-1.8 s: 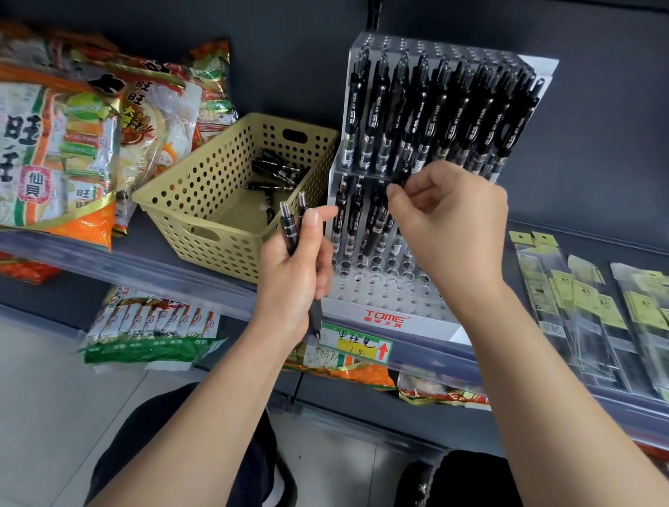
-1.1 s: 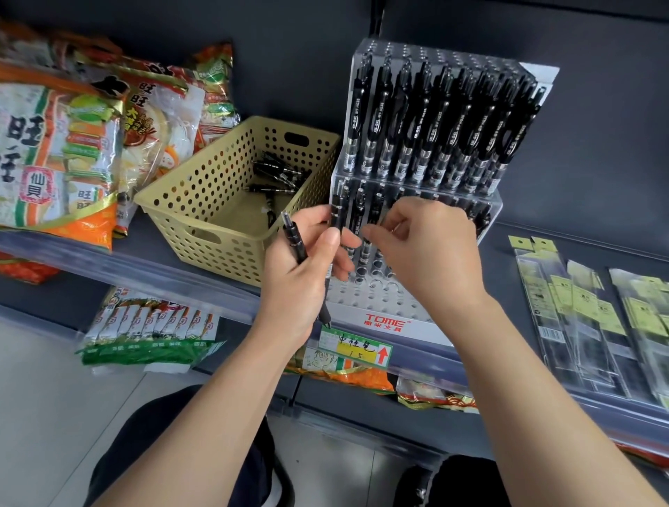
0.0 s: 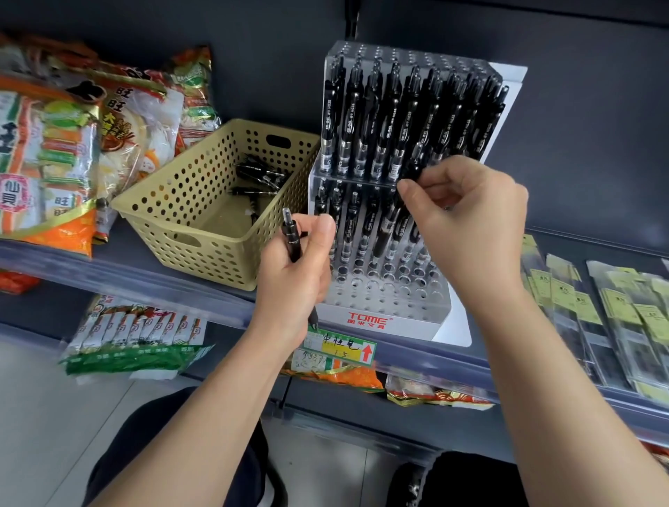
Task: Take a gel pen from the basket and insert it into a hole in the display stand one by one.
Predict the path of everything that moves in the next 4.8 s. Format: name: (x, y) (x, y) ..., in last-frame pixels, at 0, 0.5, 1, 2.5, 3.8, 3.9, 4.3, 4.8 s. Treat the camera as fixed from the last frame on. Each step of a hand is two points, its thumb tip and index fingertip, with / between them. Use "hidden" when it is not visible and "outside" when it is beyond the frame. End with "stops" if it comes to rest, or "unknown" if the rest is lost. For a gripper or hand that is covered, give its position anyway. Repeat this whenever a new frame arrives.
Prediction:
black gel pen: (395, 209) (374, 222) (365, 236) hidden hidden hidden hidden hidden
black gel pen: (300, 268) (306, 255) (318, 238) (389, 223) hidden hidden hidden hidden
bunch of black gel pens: (261, 175) (261, 175) (261, 175) (261, 175) (261, 175) (261, 175) (268, 180) (276, 186)
left hand: (330, 211)/(328, 241) (305, 226)/(314, 235) (328, 230)/(323, 221) (338, 258)/(340, 248) (255, 174)/(265, 157) (266, 169)/(272, 157) (267, 188)/(280, 153) (259, 201)/(275, 180)
right hand: (403, 176)/(412, 186) (384, 184)/(391, 197) (363, 216)/(374, 235) (396, 185)/(405, 217) (246, 276)/(228, 230) (248, 274)/(230, 232) (252, 272)/(232, 233) (248, 275)/(227, 241)

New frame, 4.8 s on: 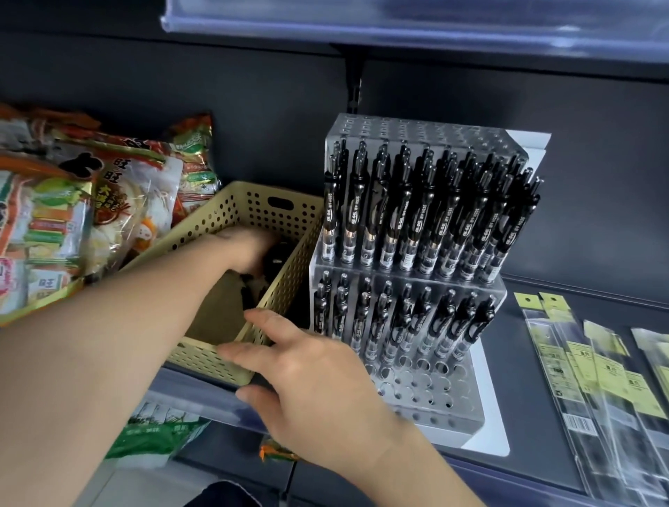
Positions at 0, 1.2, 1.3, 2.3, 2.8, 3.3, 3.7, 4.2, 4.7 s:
olive perforated plastic basket: (232, 293) (194, 281) (191, 294) (204, 310) stops
bunch of black gel pens: (276, 257) (226, 223) (209, 238) (229, 362) (322, 405) (407, 475) (446, 477) (429, 453) (342, 381)
left hand: (259, 269)/(277, 243) (223, 253)/(233, 232) (229, 268)/(227, 247) (247, 246)/(275, 255) (263, 267)/(329, 248) (372, 374)/(439, 368) (470, 475)/(478, 451) (441, 474)/(437, 406) (384, 427)/(391, 380)
right hand: (237, 390)/(214, 348) (272, 389)/(261, 391) (263, 386)/(256, 387) (196, 345)/(275, 260) (327, 281)/(314, 290) (401, 361)/(390, 340) (411, 384)/(421, 324) (449, 314)/(464, 322) (514, 238)/(519, 269)

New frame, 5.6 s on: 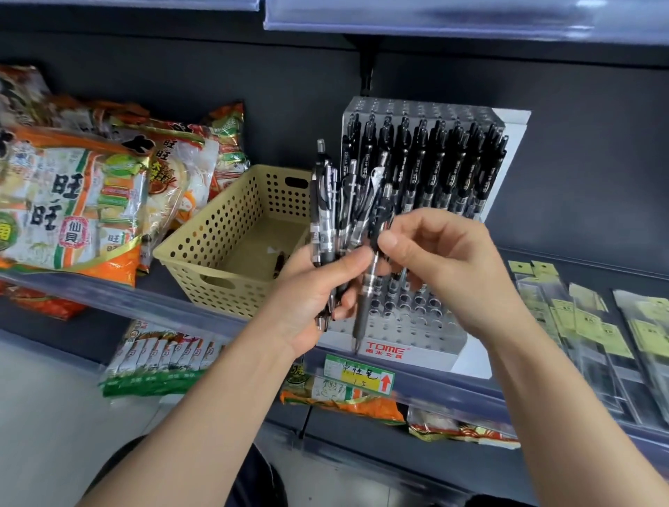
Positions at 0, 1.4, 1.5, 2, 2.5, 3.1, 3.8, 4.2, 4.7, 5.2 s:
bunch of black gel pens: (334, 232) (350, 246) (353, 248) (370, 261) (364, 256) (356, 252) (360, 260) (379, 273) (377, 269) (384, 266)
black gel pen: (372, 267) (414, 271) (413, 271) hidden hidden hidden hidden hidden hidden hidden
black gel pen: hidden hidden hidden (411, 267) (459, 241) (446, 245) (431, 275) hidden hidden hidden
black gel pen: hidden hidden hidden hidden hidden hidden hidden (420, 277) (476, 247) (467, 253)
left hand: (372, 259)/(371, 255) (377, 260)/(386, 261) (379, 264)/(388, 263) (406, 285)/(407, 282) (405, 267)/(398, 278) (386, 265)/(383, 266) (396, 275)/(392, 268) (426, 298)/(414, 282) (406, 268)/(411, 283) (405, 261)/(422, 278)
right hand: (382, 235)/(382, 241) (407, 260)/(424, 278) (406, 262)/(426, 278) (410, 234)/(421, 252) (459, 212)/(481, 222) (440, 230)/(453, 242) (421, 269)/(438, 283) (415, 250)/(434, 267) (481, 227)/(482, 237) (470, 232)/(471, 241)

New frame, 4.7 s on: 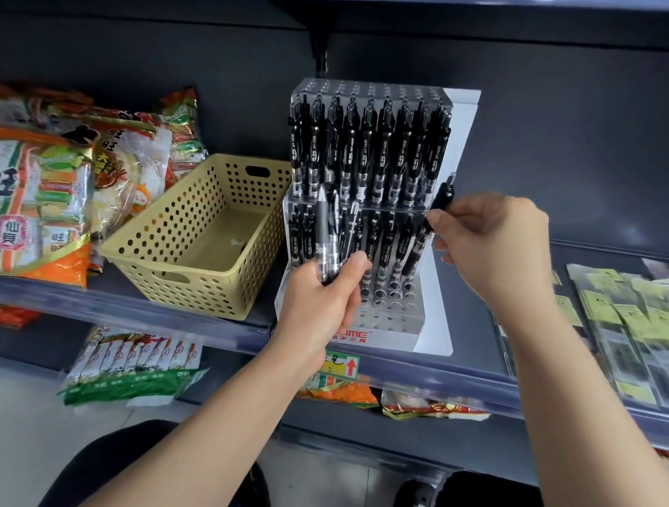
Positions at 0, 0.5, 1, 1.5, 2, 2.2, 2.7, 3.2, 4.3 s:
bunch of black gel pens: (331, 254) (337, 250) (336, 248) (361, 261) (368, 265) (369, 266) (352, 256) (356, 254) hidden
black gel pen: (426, 227) (418, 233) (402, 258) hidden hidden hidden hidden hidden hidden
black gel pen: hidden hidden hidden (379, 252) (403, 266) (409, 263) (445, 229) (418, 258) hidden
left hand: (359, 251)/(366, 266) (356, 243)/(376, 261) (355, 242)/(377, 259) (381, 270)/(376, 269) (397, 273)/(398, 269) (394, 268)/(402, 268) (372, 262)/(389, 257) (370, 253)/(374, 261) (371, 240)/(386, 266)
right hand: (430, 206)/(432, 217) (420, 212)/(422, 220) (395, 244)/(412, 260) (403, 218)/(412, 245) (401, 240)/(411, 258) (410, 232)/(419, 253) (450, 209)/(452, 222) (418, 243)/(427, 257) (431, 210)/(442, 230)

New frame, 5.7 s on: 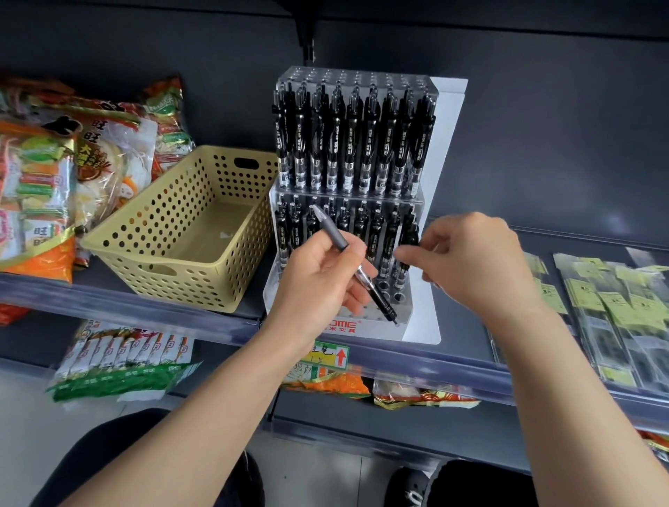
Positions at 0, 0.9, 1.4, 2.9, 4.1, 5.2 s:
black gel pen: (353, 263) (388, 201) (405, 219) hidden hidden hidden
small bunch of black gel pens: hidden hidden hidden hidden (248, 245) (165, 215)
left hand: (361, 243)/(367, 248) (369, 249)/(383, 262) (351, 266)/(353, 272) (282, 238)/(290, 236) (233, 239)/(223, 233) (203, 210)/(177, 244)
right hand: (395, 240)/(424, 259) (402, 185)/(413, 194) (407, 194)/(411, 203) (287, 249)/(294, 251) (211, 266)/(217, 266) (236, 179)/(221, 161)

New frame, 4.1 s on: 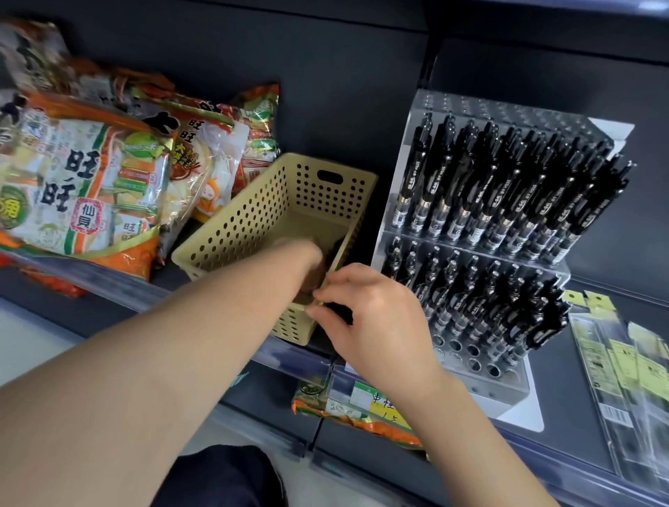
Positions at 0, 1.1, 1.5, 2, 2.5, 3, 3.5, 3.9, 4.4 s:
small bunch of black gel pens: (322, 267) (288, 258) (334, 350) (355, 347) (372, 350) (383, 351) (398, 362) (410, 403) (382, 378)
black gel pen: hidden (355, 189) (424, 273) (506, 274) (513, 311) (495, 327) (493, 335) hidden hidden
black gel pen: hidden hidden hidden hidden hidden hidden hidden (464, 342) (537, 294)
left hand: (310, 259)/(298, 249) (329, 257)/(297, 294) (387, 334)/(386, 349) (399, 297)/(401, 320) (416, 313)/(410, 313) (429, 313)/(429, 319) (444, 325)/(445, 330) (477, 358)/(486, 363) (440, 331)/(443, 348)
right hand: (310, 307)/(313, 306) (376, 230)/(358, 203) (456, 256)/(443, 258) (518, 229)/(536, 256) (518, 269)/(528, 291) (489, 298)/(510, 343) (479, 315)/(532, 368) (483, 304)/(485, 312) (563, 262)/(567, 290)

